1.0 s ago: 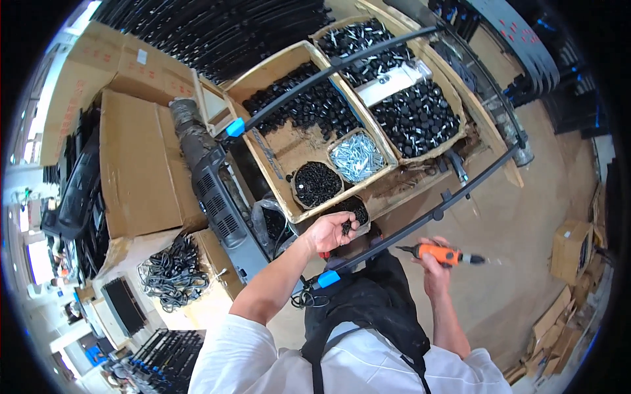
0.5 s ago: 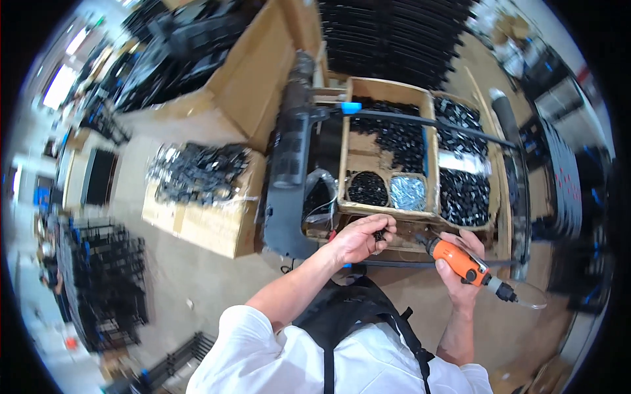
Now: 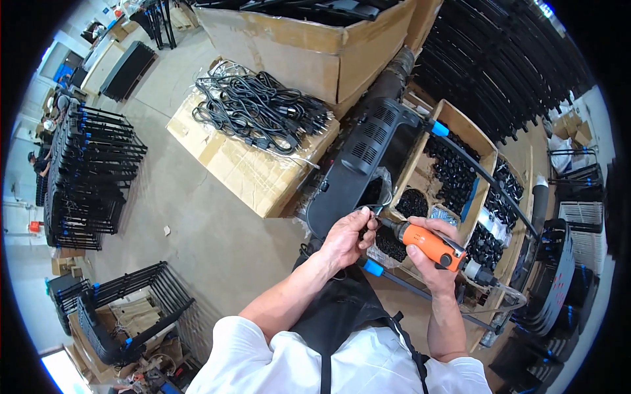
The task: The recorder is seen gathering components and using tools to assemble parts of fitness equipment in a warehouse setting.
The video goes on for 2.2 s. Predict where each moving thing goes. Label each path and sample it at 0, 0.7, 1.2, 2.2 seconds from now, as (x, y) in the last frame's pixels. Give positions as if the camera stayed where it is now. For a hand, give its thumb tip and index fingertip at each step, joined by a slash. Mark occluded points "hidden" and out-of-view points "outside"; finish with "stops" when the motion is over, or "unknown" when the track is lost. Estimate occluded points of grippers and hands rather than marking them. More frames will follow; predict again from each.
orange pneumatic screwdriver: (439, 249) (402, 166) (392, 144) (387, 144)
handful of small black screws: (363, 231) (352, 190) hidden hidden
left hand: (367, 209)/(372, 218) (348, 170)/(360, 174) (324, 199)/(318, 201) (332, 200)/(323, 197)
right hand: (409, 250)/(428, 224) (375, 171)/(392, 146) (369, 150)/(381, 129) (363, 154)/(370, 129)

